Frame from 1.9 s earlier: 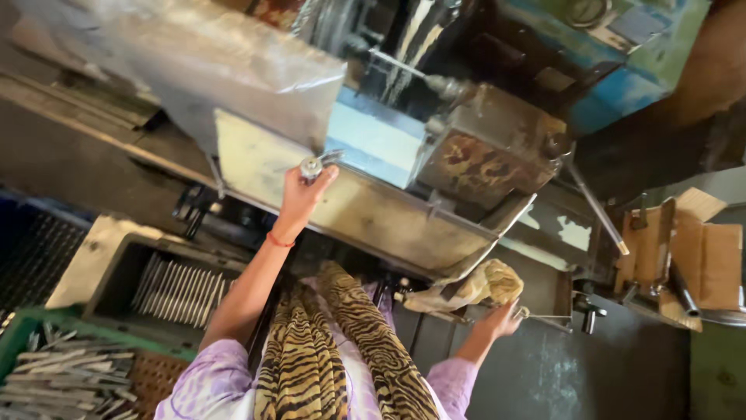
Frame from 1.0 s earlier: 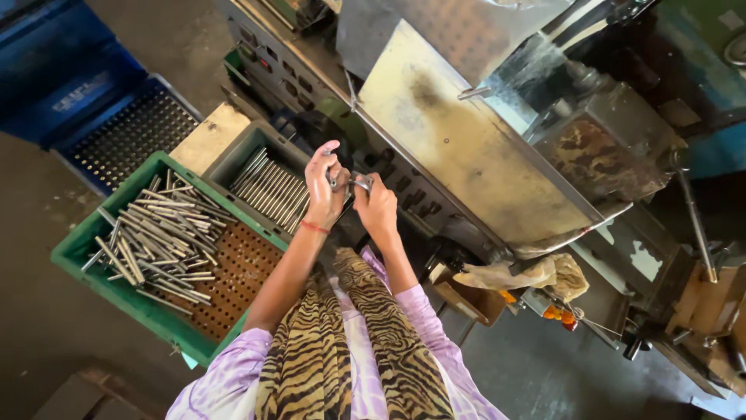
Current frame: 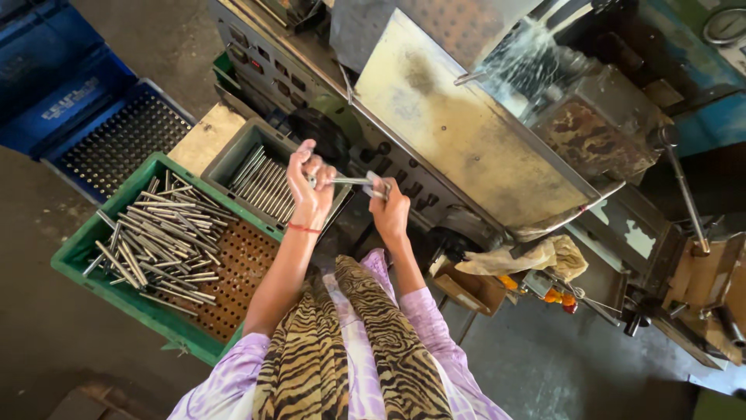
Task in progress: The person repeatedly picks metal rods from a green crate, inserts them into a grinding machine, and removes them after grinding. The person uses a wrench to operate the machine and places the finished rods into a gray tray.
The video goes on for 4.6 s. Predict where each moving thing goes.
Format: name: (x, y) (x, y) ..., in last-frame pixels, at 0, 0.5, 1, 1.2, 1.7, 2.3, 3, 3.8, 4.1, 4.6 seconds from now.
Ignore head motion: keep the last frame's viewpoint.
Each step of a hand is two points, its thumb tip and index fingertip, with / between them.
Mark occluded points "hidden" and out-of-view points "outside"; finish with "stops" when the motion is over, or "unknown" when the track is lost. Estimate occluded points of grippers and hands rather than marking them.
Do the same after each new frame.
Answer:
ring-headed steel clamp (lathe dog): (321, 181) (303, 166) (317, 172) (306, 175) (292, 174) (371, 164) (390, 197) (348, 183) (347, 180) (361, 219)
steel rod: (311, 183) (299, 167) (317, 173) (308, 176) (298, 177) (297, 195) (269, 188) stops
steel rod: hidden hidden hidden hidden hidden hidden (198, 295) (339, 198) (334, 194) (342, 221)
short metal pin wrench: (378, 190) (563, 144) (551, 150) stops
left hand: (302, 152)/(307, 146) (321, 159)/(313, 164) (333, 159)/(329, 180) (321, 160)/(313, 183) (308, 160)/(310, 177) (303, 206)/(301, 197) (202, 281)/(211, 274) (339, 203)/(339, 203) (343, 191)/(345, 170) (361, 226)/(361, 206)
right hand: (377, 184)/(379, 184) (559, 130)/(565, 138) (355, 171)/(350, 182) (346, 171)/(341, 182) (320, 170)/(319, 168) (394, 176)/(395, 169) (407, 207)/(407, 203) (371, 193)/(370, 186) (372, 193)/(370, 185) (384, 206)/(374, 220)

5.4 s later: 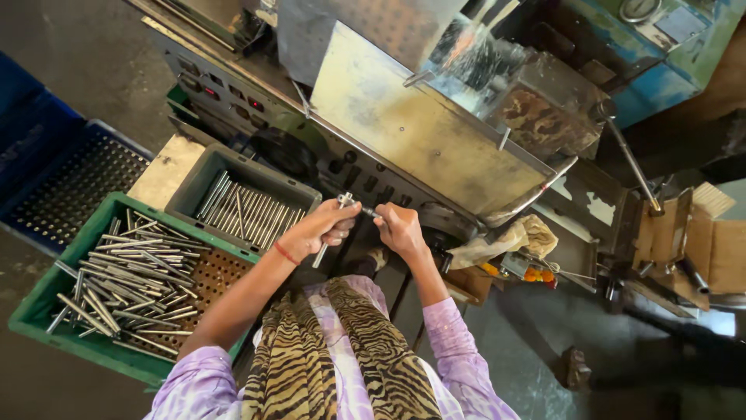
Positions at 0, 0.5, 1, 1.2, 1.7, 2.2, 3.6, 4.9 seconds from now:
ring-headed steel clamp (lathe dog): (349, 202) (361, 201) (373, 185) (384, 183) (445, 163) (492, 32) (475, 18) outside
ring-headed steel clamp (lathe dog): hidden hidden hidden hidden hidden hidden (473, 12) outside
steel rod: hidden hidden hidden hidden hidden hidden (483, 34) (492, 17)
steel rod: (330, 236) (341, 230) (353, 215) (375, 191) (436, 168) (483, 70) (493, 38) (494, 21)
left hand: (360, 204)/(344, 214) (377, 207)/(360, 217) (388, 193)/(367, 203) (402, 197)/(378, 204) (458, 177)/(433, 180) (515, 39)/(505, 41) (501, 19)/(483, 10) outside
right hand: (376, 218)/(379, 211) (391, 207)/(389, 203) (392, 206)/(403, 199) (403, 206)/(411, 200) (462, 189)/(460, 178) (647, 144)/(650, 158) (662, 181)/(650, 198) (584, 249)/(583, 261)

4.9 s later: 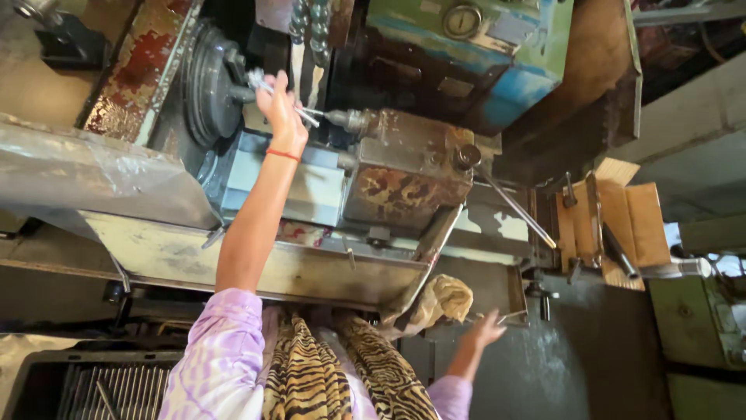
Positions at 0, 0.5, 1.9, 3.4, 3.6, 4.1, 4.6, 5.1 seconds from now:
ring-headed steel clamp (lathe dog): (259, 79) (251, 115) hidden hidden hidden hidden hidden hidden
ring-headed steel clamp (lathe dog): (254, 79) (214, 259) outside (275, 341) (269, 339) (265, 335) (260, 329) (247, 336)
steel rod: (107, 399) (107, 399) (107, 399) (107, 399) (107, 399) (99, 399) (90, 399) hidden
steel rod: (294, 107) (212, 264) outside (158, 380) hidden hidden hidden hidden
steel rod: (301, 107) (284, 122) hidden hidden hidden hidden hidden hidden
left hand: (282, 72)/(271, 82) (240, 257)/(231, 270) (87, 418)/outside (156, 367)/(165, 364) (137, 366)/(143, 366) (91, 359)/(98, 350) (52, 366)/(50, 347) (124, 389)/(124, 384)
right hand: (498, 298)/(502, 308) (440, 333)/(433, 339) (111, 393)/(116, 403) (291, 354)/(295, 346) (285, 351)/(288, 342) (278, 345)/(283, 336) (273, 337)/(278, 328) (262, 347)/(266, 337)

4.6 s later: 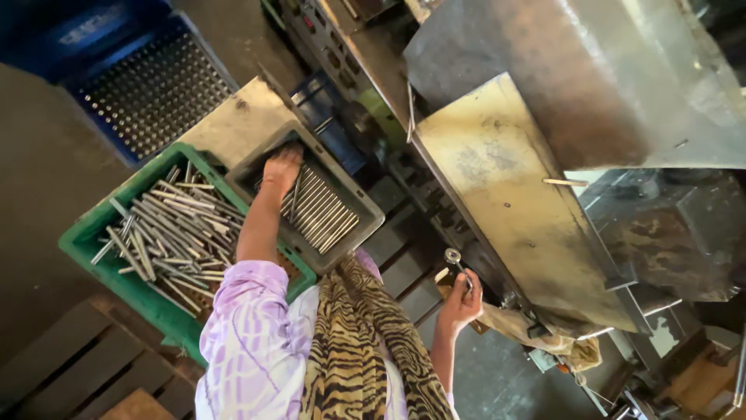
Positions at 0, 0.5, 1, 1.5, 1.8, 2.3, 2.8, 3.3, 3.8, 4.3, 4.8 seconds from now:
ring-headed steel clamp (lathe dog): (453, 258) (446, 256) (458, 275) (445, 279) (443, 296) (434, 298) (412, 290) (413, 301) (476, 347) outside outside
steel rod: hidden hidden hidden hidden hidden hidden (204, 285) (213, 276) (451, 329) outside outside
left hand: (304, 153)/(308, 136) (326, 208)/(326, 203) (300, 175)/(296, 171) (323, 203)/(322, 199) (337, 217)/(336, 214) (334, 231)/(333, 233) (216, 276)/(215, 265) (233, 273)/(232, 269) (446, 334)/(453, 329) outside outside
right hand: (462, 274)/(468, 270) (453, 276)/(458, 270) (464, 293)/(469, 288) (452, 299)/(456, 292) (449, 312)/(454, 306) (442, 317)/(448, 310) (421, 308)/(426, 301) (420, 320)/(426, 312) (486, 380)/(488, 366) outside outside

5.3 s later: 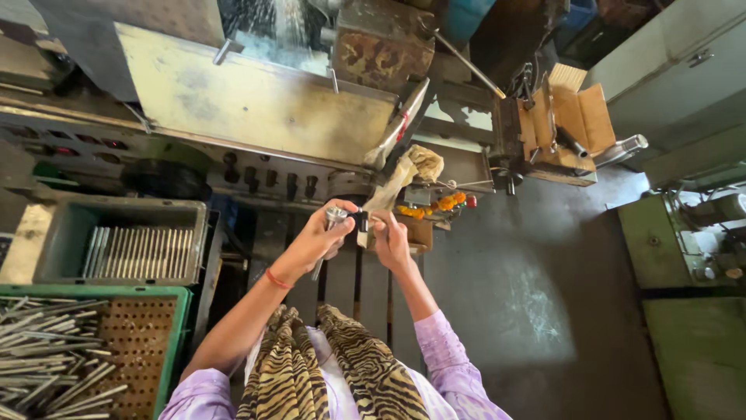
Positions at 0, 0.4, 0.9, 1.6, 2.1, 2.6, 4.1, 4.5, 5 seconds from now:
ring-headed steel clamp (lathe dog): (338, 216) (287, 187) (240, 161) (262, 122) (289, 89) (306, 57) (310, 78) (302, 13) outside
steel rod: (324, 247) (272, 223) (231, 199) (255, 133) (281, 99) (298, 90) (303, 84) (299, 29) (301, 11)
left hand: (353, 224)/(356, 217) (269, 171)/(300, 185) (231, 149)/(262, 164) (282, 132)/(274, 122) (302, 97)/(299, 93) (328, 75)/(325, 70) (327, 86)/(320, 81) (326, 16)/(319, 2) outside
right hand: (373, 226)/(369, 215) (323, 196)/(319, 192) (284, 171)/(283, 167) (293, 145)/(299, 137) (316, 113)/(323, 117) (328, 103)/(318, 97) (345, 111)/(339, 89) (431, 74)/(424, 71) (494, 62)/(500, 77)

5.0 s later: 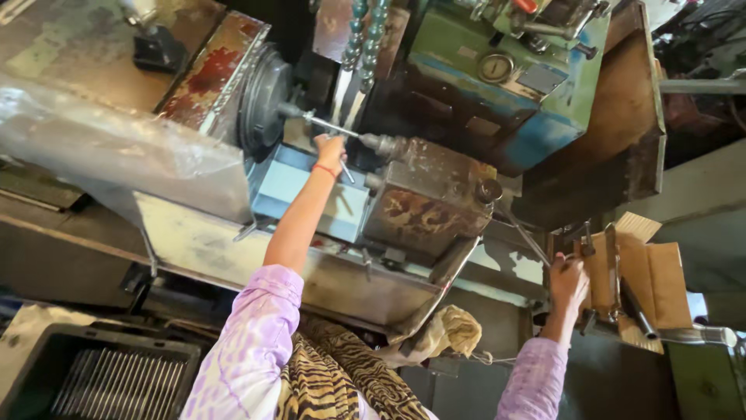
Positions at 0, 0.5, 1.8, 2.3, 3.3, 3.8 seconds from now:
ring-headed steel clamp (lathe dog): (310, 115) (309, 121) (305, 119) (273, 224) (117, 400) (74, 412)
ring-headed steel clamp (lathe dog): (326, 142) (320, 137) (300, 115) (300, 115) hidden hidden
steel rod: (335, 127) (329, 148) (328, 135) (269, 229) (108, 410) outside
steel rod: (342, 166) (334, 160) (336, 127) (336, 127) hidden hidden
left hand: (352, 124)/(340, 121) (334, 120)/(322, 117) (323, 98)/(311, 103) (286, 226)/(283, 237) (107, 402)/outside (68, 410)/outside
right hand: (560, 247)/(564, 261) (560, 256)/(555, 268) (573, 301)/(560, 302) (454, 354)/(434, 352) (106, 405)/(110, 407) (97, 408)/outside

